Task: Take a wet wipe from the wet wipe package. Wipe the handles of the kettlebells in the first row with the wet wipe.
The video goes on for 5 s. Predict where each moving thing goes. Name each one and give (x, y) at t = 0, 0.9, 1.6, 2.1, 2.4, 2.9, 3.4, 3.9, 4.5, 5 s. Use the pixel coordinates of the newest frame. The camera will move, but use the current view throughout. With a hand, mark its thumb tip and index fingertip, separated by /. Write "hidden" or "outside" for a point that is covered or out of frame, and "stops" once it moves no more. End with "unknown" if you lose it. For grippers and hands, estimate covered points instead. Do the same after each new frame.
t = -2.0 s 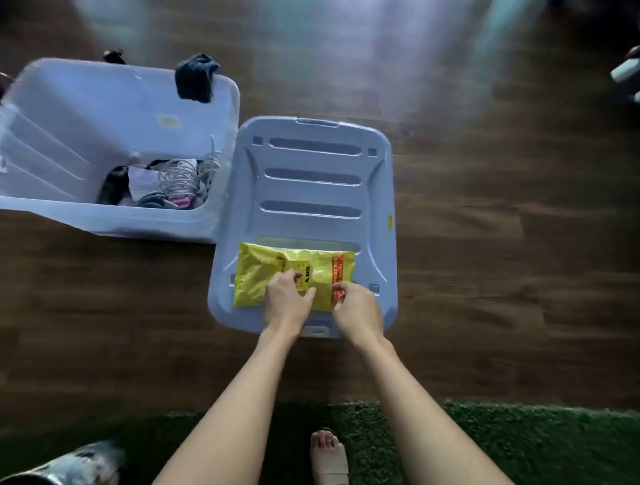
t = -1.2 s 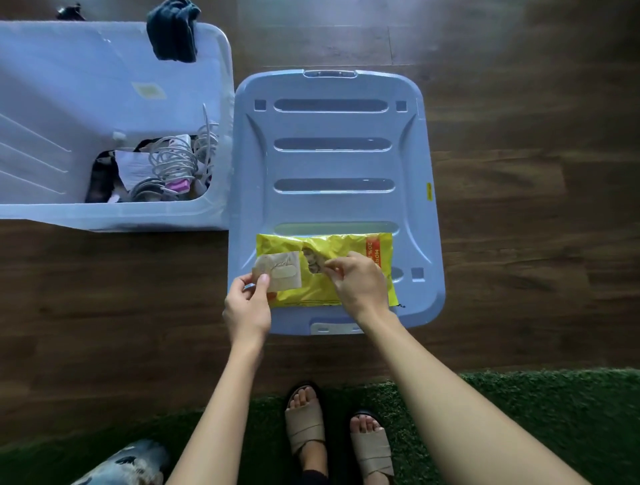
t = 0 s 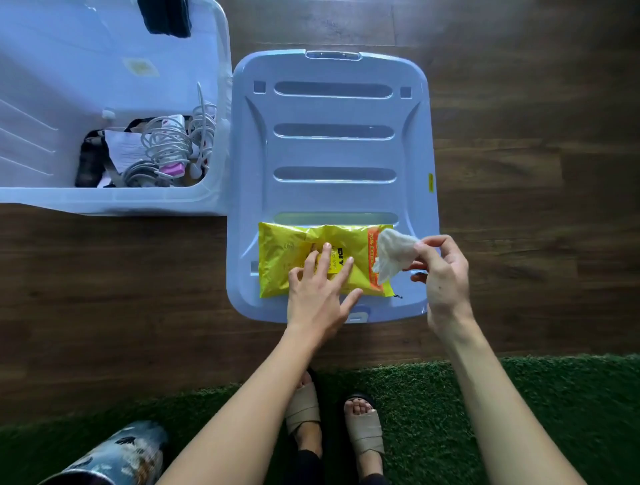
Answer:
yellow wet wipe package: (325, 260) (308, 349) hidden hidden hidden hidden hidden hidden hidden hidden
white wet wipe: (393, 253) (310, 413) outside outside outside outside outside outside outside outside
left hand: (359, 291)/(346, 260) (228, 480)/(211, 441) outside outside outside outside outside outside outside outside
right hand: (417, 244)/(420, 249) (323, 378)/(332, 388) outside outside outside outside outside outside outside outside

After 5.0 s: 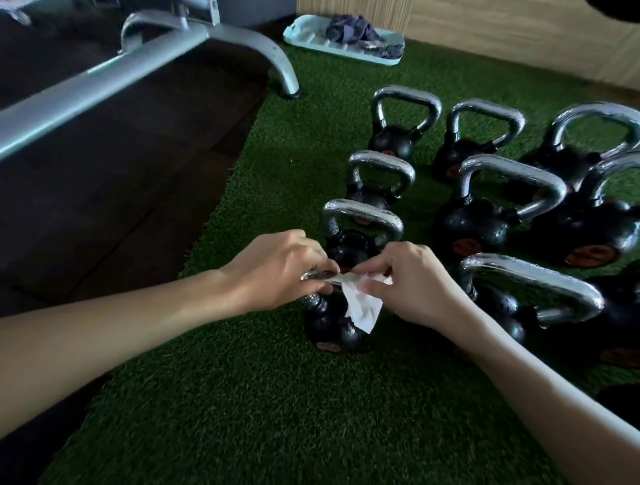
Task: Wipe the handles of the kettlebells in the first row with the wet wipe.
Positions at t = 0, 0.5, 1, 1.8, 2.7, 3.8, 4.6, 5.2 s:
white wet wipe: (362, 300) (370, 274) (371, 253) (346, 266) (348, 273) (390, 272) (345, 281) (331, 270)
small black kettlebell with chrome handle: (336, 316) (333, 311) (334, 309) (330, 310) (317, 303) (341, 315) (334, 318) (340, 316)
left hand: (333, 287)/(339, 265) (322, 280)/(327, 260) (320, 279)/(326, 262) (312, 278)/(319, 259) (283, 272)/(293, 255) (335, 287)/(340, 266) (337, 288)/(342, 266) (322, 276)/(331, 261)
right hand: (360, 282)/(351, 270) (375, 260)/(372, 263) (375, 253)/(369, 248) (357, 275)/(352, 267) (351, 285)/(355, 268) (388, 279)/(395, 271) (341, 289)/(363, 249) (377, 298)/(376, 280)

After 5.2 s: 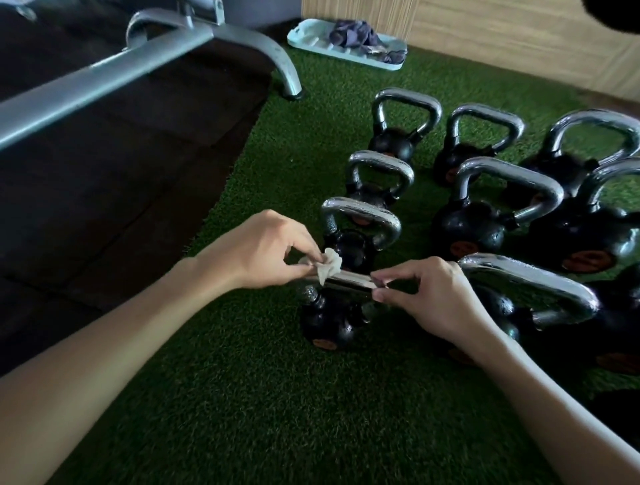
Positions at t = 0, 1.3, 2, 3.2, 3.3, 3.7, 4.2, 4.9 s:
white wet wipe: (327, 265) (324, 290) (329, 283) (363, 263) (372, 275) (393, 311) (394, 322) (387, 325)
small black kettlebell with chrome handle: (335, 312) (354, 314) (353, 307) (361, 308) (363, 307) (355, 298) stops
left hand: (318, 270)/(327, 257) (321, 295)/(320, 278) (329, 285)/(319, 275) (364, 267)/(352, 258) (371, 280)/(362, 272) (393, 317)/(383, 307) (392, 328)/(383, 317) (379, 333)/(380, 321)
right hand: (373, 295)/(372, 277) (408, 312)/(406, 291) (393, 304)/(396, 288) (388, 295)/(389, 285) (388, 293)/(389, 283) (393, 292)/(393, 287) (380, 278)/(383, 284) (376, 279)/(382, 281)

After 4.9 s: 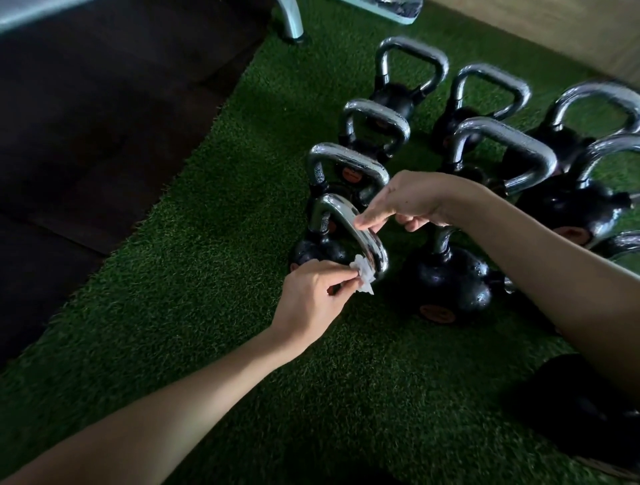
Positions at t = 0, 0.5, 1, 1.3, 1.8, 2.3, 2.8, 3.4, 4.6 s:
white wet wipe: (363, 274) (294, 224) (344, 212) (370, 216) (338, 240) (293, 231) (257, 209) (259, 239) (287, 277)
small black kettlebell with chrome handle: (334, 244) (321, 247) (333, 247) (329, 245) (315, 249) (291, 259) (280, 255) (276, 258) (288, 253)
left hand: (355, 280)/(357, 269) (292, 226)/(283, 210) (338, 219)/(334, 195) (323, 211)/(302, 196) (307, 221)/(305, 222) (263, 235)/(267, 231) (242, 235)/(246, 232) (234, 234)/(239, 232) (259, 221)/(260, 218)
right hand: (356, 225)/(363, 230) (325, 207)/(328, 197) (351, 217)/(341, 206) (383, 213)/(387, 203) (338, 236)/(341, 225) (292, 230)/(290, 219) (263, 215)/(258, 202) (260, 239)/(255, 224) (295, 273)/(284, 262)

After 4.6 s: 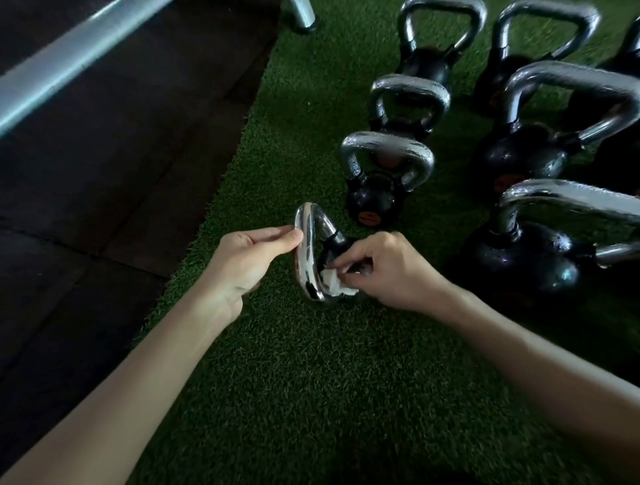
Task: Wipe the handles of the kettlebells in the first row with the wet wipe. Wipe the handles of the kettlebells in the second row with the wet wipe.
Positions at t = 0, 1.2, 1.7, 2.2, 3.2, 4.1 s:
white wet wipe: (337, 282) (311, 249) (313, 234) (320, 237) (452, 232) (431, 121)
small black kettlebell with chrome handle: (335, 257) (322, 262) (324, 262) (326, 260) (364, 286) (363, 285)
left hand: (301, 229)/(301, 226) (289, 234)/(288, 229) (290, 233)/(288, 228) (298, 235)/(294, 229) (364, 264)/(399, 249) (387, 124)/(389, 102)
right hand: (344, 277)/(332, 267) (312, 246)/(312, 234) (313, 230)/(313, 226) (318, 234)/(323, 239) (445, 216)/(455, 224) (435, 114)/(432, 113)

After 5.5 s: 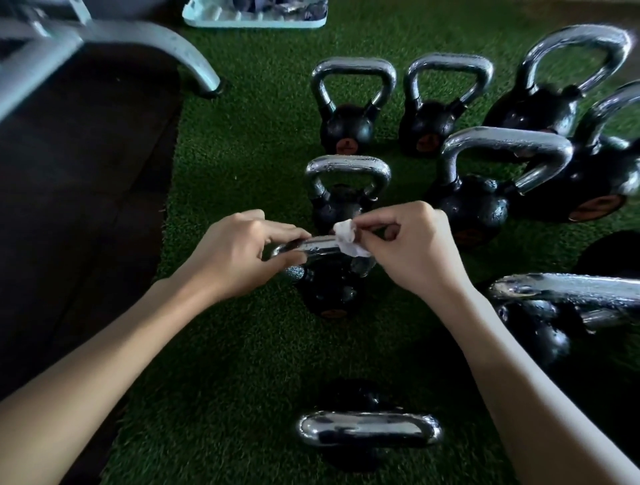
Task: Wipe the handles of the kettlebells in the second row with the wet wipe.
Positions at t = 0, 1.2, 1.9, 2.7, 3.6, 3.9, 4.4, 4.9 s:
white wet wipe: (349, 238) (356, 259) (372, 219) (356, 250) (322, 258) (329, 255) (302, 229) (362, 236)
small black kettlebell with chrome handle: (328, 278) (319, 273) (346, 287) (351, 283) (358, 278) (360, 275) (339, 283) (347, 285)
left hand: (308, 254)/(308, 232) (273, 255)/(276, 232) (356, 217)/(358, 205) (359, 246)/(365, 237) (318, 272)/(314, 247) (329, 268)/(323, 248) (302, 244)/(296, 222) (362, 245)/(348, 225)
right hand: (358, 232)/(348, 227) (356, 257)/(354, 250) (374, 220)/(378, 206) (383, 260)/(385, 231) (405, 266)/(399, 238) (415, 260)/(407, 239) (353, 260)/(339, 227) (370, 216)/(369, 211)

